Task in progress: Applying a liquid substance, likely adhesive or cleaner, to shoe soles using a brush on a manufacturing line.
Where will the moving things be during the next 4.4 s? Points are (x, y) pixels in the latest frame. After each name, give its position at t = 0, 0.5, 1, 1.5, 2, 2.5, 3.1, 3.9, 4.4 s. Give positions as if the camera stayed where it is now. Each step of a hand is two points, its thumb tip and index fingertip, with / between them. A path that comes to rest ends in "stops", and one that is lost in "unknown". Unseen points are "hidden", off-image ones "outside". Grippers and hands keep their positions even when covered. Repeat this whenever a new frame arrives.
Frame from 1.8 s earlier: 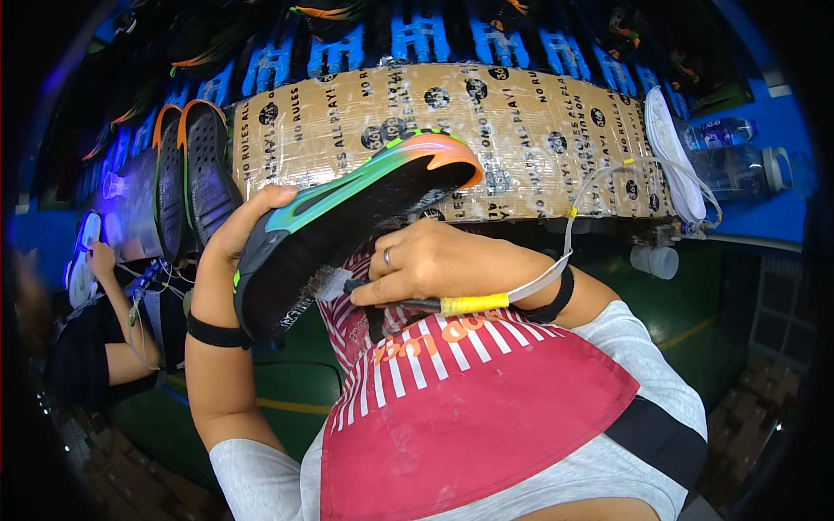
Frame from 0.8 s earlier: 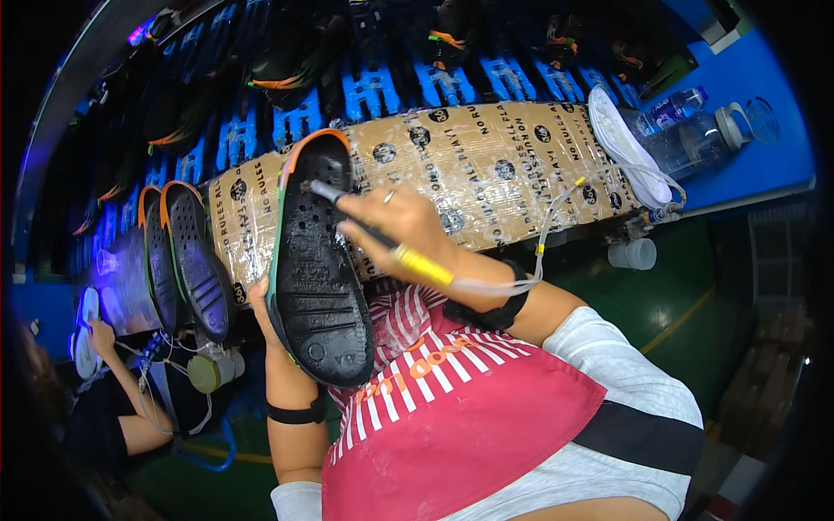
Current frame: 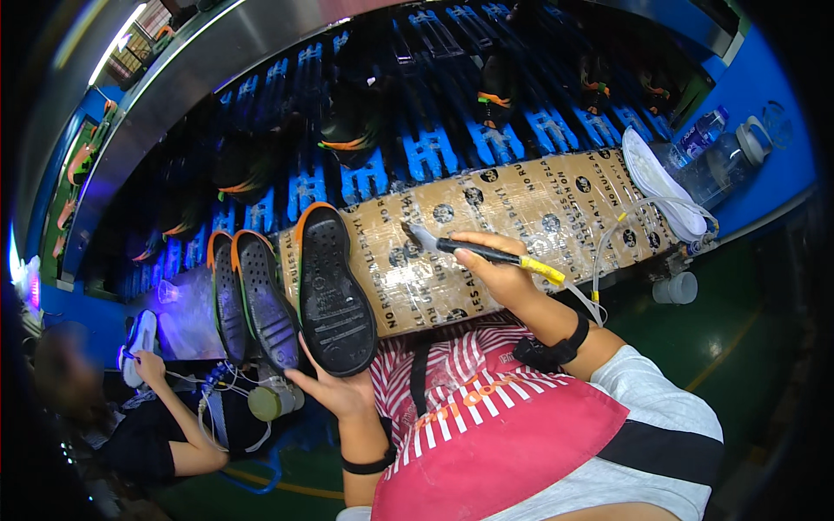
glue brush with black and yellow handle: (480, 250) (482, 243) (490, 239) (502, 236) (493, 247) (494, 252) (494, 237) (488, 210) (473, 198)
black shoe sole with orange and green trim: (334, 289) (255, 279) (151, 44) (153, 34) stops
black shoe sole with orange and green trim: (266, 301) (266, 301) (266, 301) (266, 301) (266, 301) (259, 309) (212, 311) (93, 121) (98, 103)
left hand: (282, 374)/(304, 326) (223, 395)/(204, 351) (96, 106)/(95, 110) (157, 277)/(148, 242) (285, 382)/(260, 388) (299, 356)/(289, 357) (201, 362)/(184, 360) (79, 153)/(57, 185) (67, 151)/(51, 192)
right hand: (458, 255)/(453, 236) (461, 248)/(458, 231) (470, 241)/(465, 225) (482, 242)/(475, 226) (472, 252)/(464, 235) (470, 260)/(465, 245) (474, 242)/(469, 230) (465, 212)/(460, 203) (450, 200)/(449, 192)

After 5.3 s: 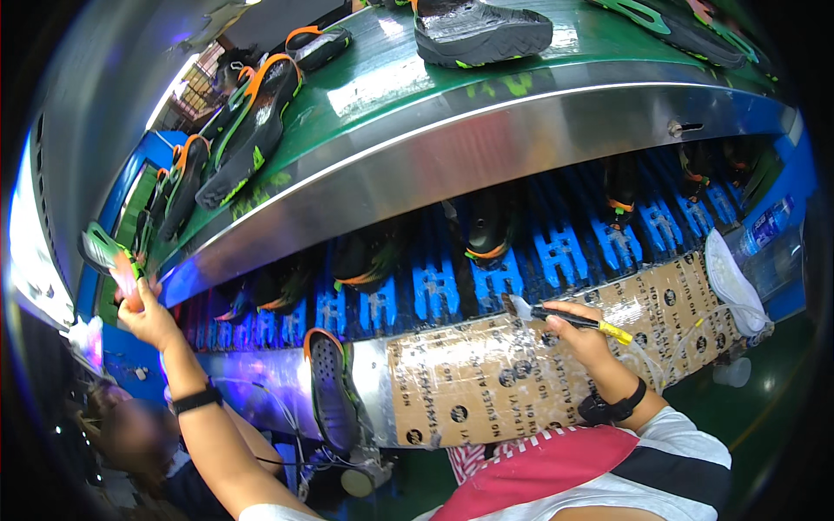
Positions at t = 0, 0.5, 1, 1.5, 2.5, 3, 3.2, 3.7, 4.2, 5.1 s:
glue brush with black and yellow handle: (568, 318) (596, 317) (612, 323) (603, 324) (589, 315) (553, 294) (547, 289) (529, 287) (519, 289) (597, 336)
black shoe sole with orange and green trim: (332, 389) (332, 389) (332, 389) (327, 404) (283, 402) (115, 308) (136, 252) (148, 240) (156, 231) (156, 231)
black shoe sole with orange and green trim: (115, 263) (319, 415) (405, 385) stops
left hand: (140, 279)/(130, 294) (391, 495)/(361, 505) (396, 453)/(375, 450) (359, 428)/(348, 436) (276, 421)/(266, 417) (119, 377)/(124, 360) (143, 271)/(133, 298) (139, 268)/(133, 297) (143, 277)/(153, 290) outside/(266, 499)
right hand: (548, 321)/(545, 307) (577, 319)/(571, 305) (594, 323)/(589, 306) (585, 327)/(580, 309) (567, 319)/(565, 304) (529, 297)/(528, 284) (527, 290)/(527, 278) (509, 288)/(512, 279) (500, 294)/(501, 279) (578, 342)/(570, 320)

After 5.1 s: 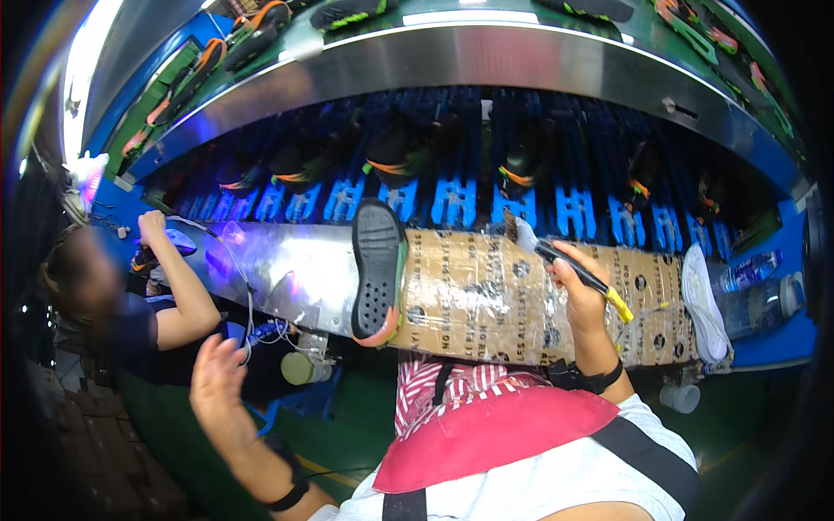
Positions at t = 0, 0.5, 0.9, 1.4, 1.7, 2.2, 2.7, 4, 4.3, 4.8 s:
glue brush with black and yellow handle: (573, 267) (553, 308) (548, 318) (535, 321) (484, 350) (422, 387) (457, 344) (420, 394) (418, 392) (432, 395)
black shoe sole with orange and green trim: (378, 272) (375, 275) (386, 271) (385, 291) (402, 304) (402, 296) (400, 309) (373, 294) (358, 293) (326, 303)
left hand: (219, 363)/(215, 339) (345, 316)/(355, 311) (363, 297)/(400, 281) (378, 333)/(420, 308) (394, 341)/(427, 315) (394, 336)/(433, 321) (389, 343)/(425, 322) (371, 343)/(414, 323) (354, 342)/(400, 312) (324, 342)/(366, 301)
right hand: (555, 264)/(553, 245) (539, 310)/(537, 282) (546, 323)/(534, 297) (518, 323)/(514, 301) (455, 345)/(457, 328) (406, 373)/(398, 354) (428, 338)/(430, 320) (406, 380)/(400, 368) (404, 382)/(395, 368) (411, 409)/(400, 396)

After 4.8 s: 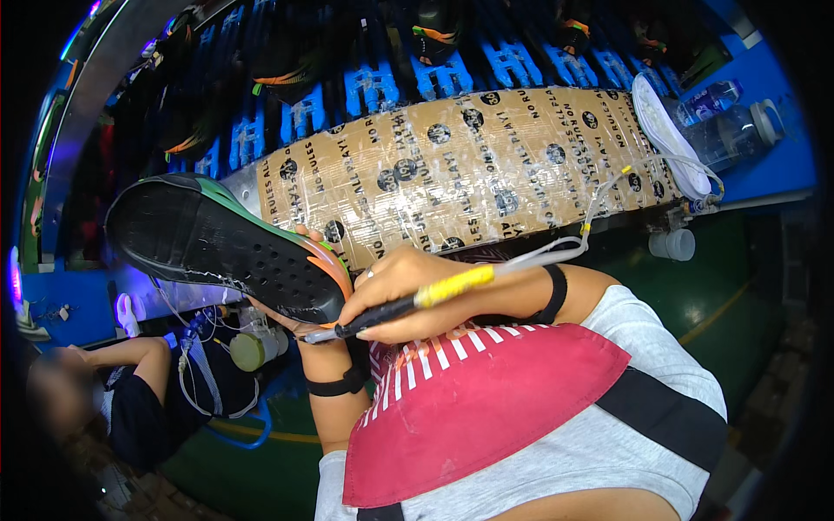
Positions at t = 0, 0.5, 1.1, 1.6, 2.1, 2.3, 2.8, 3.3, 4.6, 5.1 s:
glue brush with black and yellow handle: (391, 310) (391, 305) (413, 307) (408, 316) (415, 310) (414, 298) (439, 212) (438, 198) (348, 201) (346, 201)
black shoe sole with orange and green trim: (228, 247) (209, 217) (342, 188) (382, 207) (384, 218) (380, 213) (260, 243) (334, 266) (323, 240) (323, 241)
left hand: (246, 298)/(277, 228) (240, 303)/(292, 231) (289, 256)/(327, 233) (318, 248)/(348, 238) (327, 245)/(351, 239) (316, 244)/(344, 242) (266, 239)/(223, 232) (293, 301)/(347, 262) (292, 297)/(344, 244) (287, 305)/(328, 250)
right hand: (372, 338)/(352, 326) (374, 327)/(350, 313) (390, 328)/(372, 325) (389, 321)/(371, 319) (398, 314)/(379, 317) (399, 319)/(379, 316) (416, 241)/(398, 215) (398, 210)/(390, 195) (306, 208)/(307, 185) (308, 207)/(311, 187)

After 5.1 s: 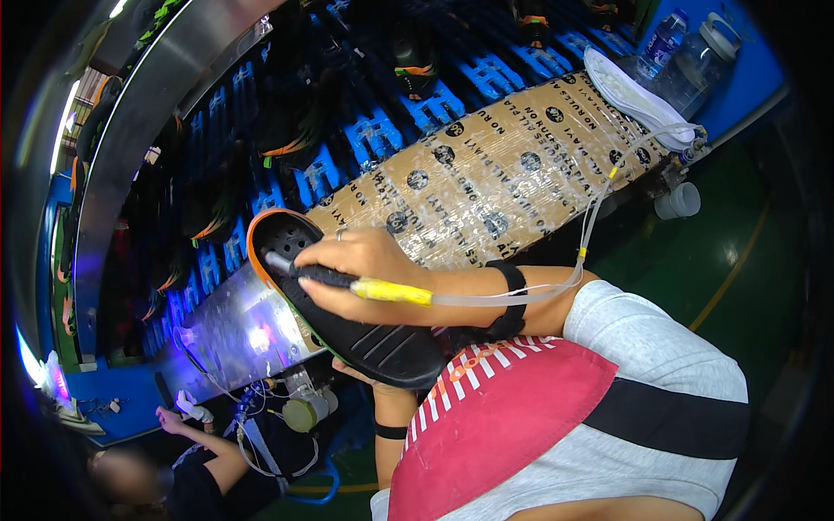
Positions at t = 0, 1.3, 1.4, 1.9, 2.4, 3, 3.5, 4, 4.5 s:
glue brush with black and yellow handle: (341, 279) (369, 355) (374, 361) (383, 351) (402, 360) (415, 361) (435, 356) (429, 347) (440, 351)
black shoe sole with orange and green trim: (341, 306) (283, 297) (275, 306) (252, 338) (236, 331) (340, 269) (388, 299) (384, 318) (372, 323)
left hand: (325, 369)/(349, 313) (314, 342)/(314, 293) (309, 343)/(312, 295) (265, 374)/(279, 302) (258, 399)/(266, 314) (273, 335)/(315, 291) (329, 303)/(344, 280) (326, 306)/(343, 294) (317, 316)/(336, 307)
right hand: (312, 292)/(310, 275) (349, 373)/(334, 357) (357, 382)/(340, 369) (370, 383)/(345, 374) (393, 392)/(370, 386) (407, 376)/(383, 376) (420, 368)/(400, 374) (419, 362)/(398, 367) (428, 347)/(406, 359)

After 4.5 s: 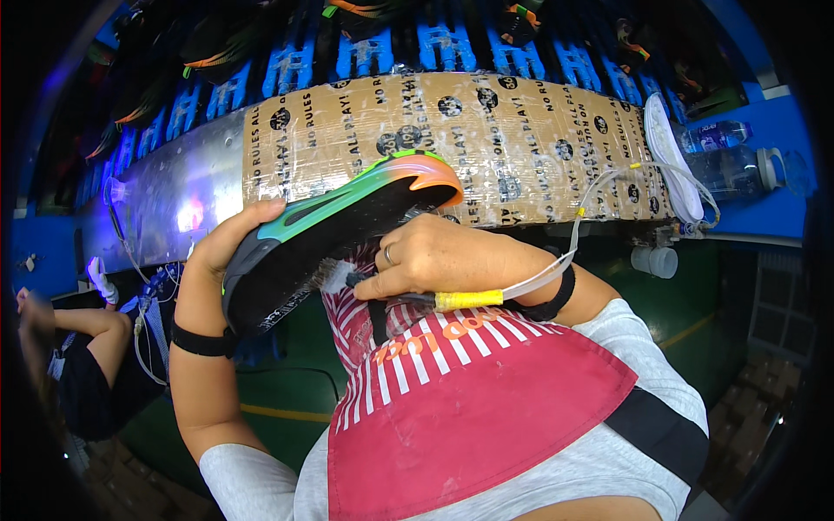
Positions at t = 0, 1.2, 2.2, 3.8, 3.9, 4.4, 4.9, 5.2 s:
glue brush with black and yellow handle: (410, 297) (422, 190) (475, 118) (472, 124) (469, 127) (459, 133) stops
black shoe sole with orange and green trim: (332, 237) (303, 212) (223, 190) stops
left hand: (277, 203)/(300, 202) (239, 236)/(288, 202) (258, 271)/(260, 273) (337, 275)/(339, 276) (336, 274)/(338, 274) (336, 272)/(336, 274) (330, 276)/(334, 275) (338, 275)/(344, 275)
right hand: (398, 287)/(367, 293) (388, 201)/(379, 174) (458, 110)/(449, 103) (475, 116)/(462, 113) (470, 118)/(459, 115) (454, 128)/(445, 123) (441, 127)/(434, 124) (439, 129)/(431, 124)

